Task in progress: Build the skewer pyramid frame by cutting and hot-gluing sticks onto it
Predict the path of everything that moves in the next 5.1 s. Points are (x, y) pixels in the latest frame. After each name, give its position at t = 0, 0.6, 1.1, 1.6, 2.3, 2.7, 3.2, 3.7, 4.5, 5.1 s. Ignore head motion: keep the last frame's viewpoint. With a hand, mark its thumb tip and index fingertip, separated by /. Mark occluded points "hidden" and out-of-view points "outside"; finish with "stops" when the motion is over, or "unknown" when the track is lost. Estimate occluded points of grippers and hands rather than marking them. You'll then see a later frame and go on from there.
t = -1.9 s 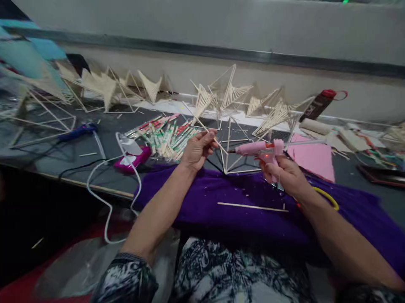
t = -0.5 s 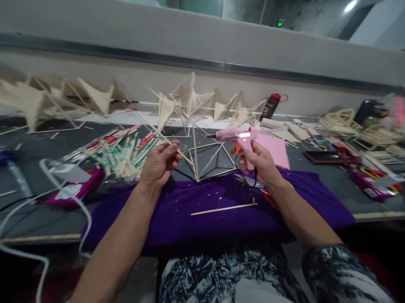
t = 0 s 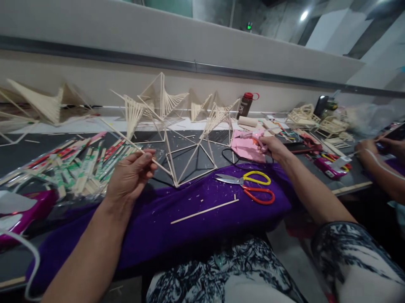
pink hot glue gun: (256, 139) (247, 148) stops
thin wooden skewer: (137, 148) (145, 149) (146, 151) (157, 150) (179, 139) (187, 154) stops
left hand: (157, 155)/(155, 153) (162, 156)/(159, 154) (160, 158)/(160, 156) (172, 163)/(173, 163) (158, 149)/(160, 146) (163, 130)/(165, 127) (166, 131)/(169, 127) stops
right hand: (258, 139)/(257, 142) (266, 149)/(263, 147) (264, 156)/(263, 154) (242, 150)/(237, 143) (173, 135)/(178, 139) (178, 149)/(184, 153) (179, 148)/(183, 150) (181, 146)/(183, 150) stops

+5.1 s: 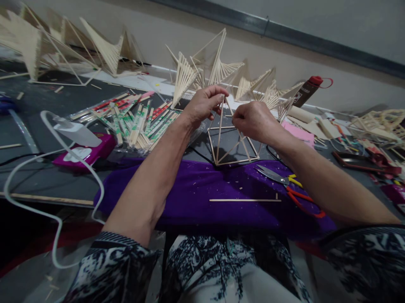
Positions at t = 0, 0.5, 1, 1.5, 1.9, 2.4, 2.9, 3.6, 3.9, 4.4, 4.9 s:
thin wooden skewer: (238, 129) (237, 129) (236, 128) (235, 129) (231, 128) (220, 129) stops
left hand: (225, 100)/(230, 96) (224, 99)/(229, 96) (222, 97)/(227, 94) (224, 97)/(226, 94) (222, 109)/(217, 109) (226, 151)/(224, 146) (224, 156)/(224, 153) (224, 158)/(225, 156) (224, 159)/(224, 158) stops
right hand: (238, 121)/(234, 125) (237, 120)/(233, 124) (236, 119)/(232, 122) (235, 119)/(231, 122) (233, 122)/(230, 127) (226, 124)/(226, 131) (227, 124)/(225, 131) (225, 123)/(227, 131) stops

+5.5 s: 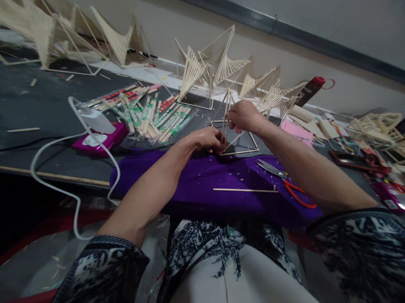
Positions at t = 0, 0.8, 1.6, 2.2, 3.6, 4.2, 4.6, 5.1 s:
thin wooden skewer: (225, 122) (227, 121) (227, 121) (227, 120) (235, 124) (233, 124) stops
left hand: (226, 151)/(226, 150) (225, 151)/(226, 150) (225, 150)/(225, 147) (226, 150)/(225, 147) (230, 145)/(229, 143) (231, 139)/(229, 138) stops
right hand: (228, 117)/(230, 125) (230, 151)/(226, 152) (226, 151)/(224, 148) stops

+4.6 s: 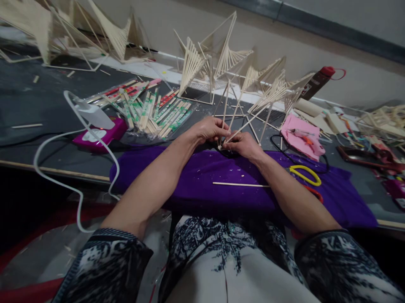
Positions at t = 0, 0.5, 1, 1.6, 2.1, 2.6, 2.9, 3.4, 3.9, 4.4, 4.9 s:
left hand: (230, 135)/(228, 133) (230, 135)/(227, 133) (230, 135)/(228, 133) (225, 127)/(224, 128) (227, 84)/(231, 79) (229, 84)/(233, 82) (229, 85)/(233, 82) stops
right hand: (223, 146)/(223, 146) (226, 147)/(224, 146) (243, 99)/(245, 102) (234, 99)/(237, 102) (229, 101)/(232, 104) (231, 98)/(232, 102) (231, 98)/(231, 101) (230, 98)/(230, 103) stops

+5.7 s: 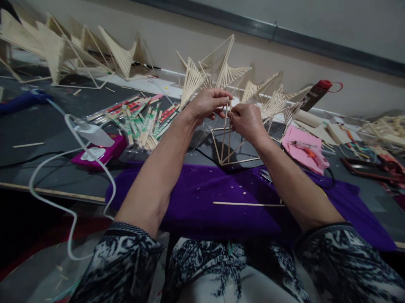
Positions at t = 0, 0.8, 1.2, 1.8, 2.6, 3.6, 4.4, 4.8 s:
pink hot glue gun: (309, 150) (309, 150) (309, 150) (309, 150) (309, 150) (355, 134) (325, 146) (321, 146)
thin wooden skewer: (230, 133) (234, 137) (261, 143) (270, 157) (249, 149) (249, 154) (247, 162) (246, 161)
left hand: (228, 102)/(234, 100) (227, 96)/(227, 92) (267, 139)/(263, 138) (276, 161)/(269, 159) (258, 145)/(251, 146) (261, 153)/(253, 151) (262, 155)/(255, 156) (262, 156)/(254, 157)
right hand: (232, 114)/(229, 120) (236, 114)/(234, 120) (272, 127)/(262, 131) (303, 137)/(299, 140) (309, 160)/(304, 153) (349, 146)/(347, 141) (327, 159)/(315, 160) (320, 160)/(315, 165)

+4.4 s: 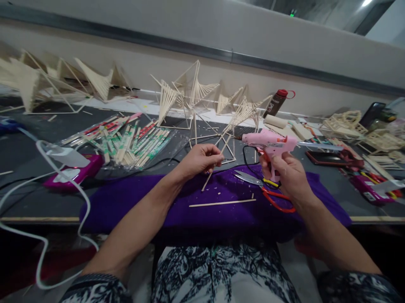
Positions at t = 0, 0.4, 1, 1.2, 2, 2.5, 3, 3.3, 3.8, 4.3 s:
pink hot glue gun: (271, 145) (269, 145) (268, 146) (267, 150) (254, 169) (252, 170) (250, 169) (251, 171) (261, 161) (288, 142)
thin wooden skewer: (214, 166) (213, 165) (214, 164) (212, 154) (193, 135) stops
left hand: (225, 158)/(221, 160) (226, 159)/(221, 161) (224, 157)/(220, 159) (217, 145)/(213, 148) (190, 121)/(190, 128) (192, 123)/(192, 130) (192, 123)/(193, 130) (192, 123)/(192, 130) (191, 121)/(189, 128) (195, 125)/(194, 129)
right hand: (270, 155)/(265, 157) (267, 156)/(267, 161) (264, 160)/(264, 164) (265, 164)/(263, 168) (251, 182)/(254, 196) (249, 182)/(254, 196) (248, 183)/(251, 194) (249, 183)/(253, 195) (260, 174)/(256, 177) (288, 142)/(289, 148)

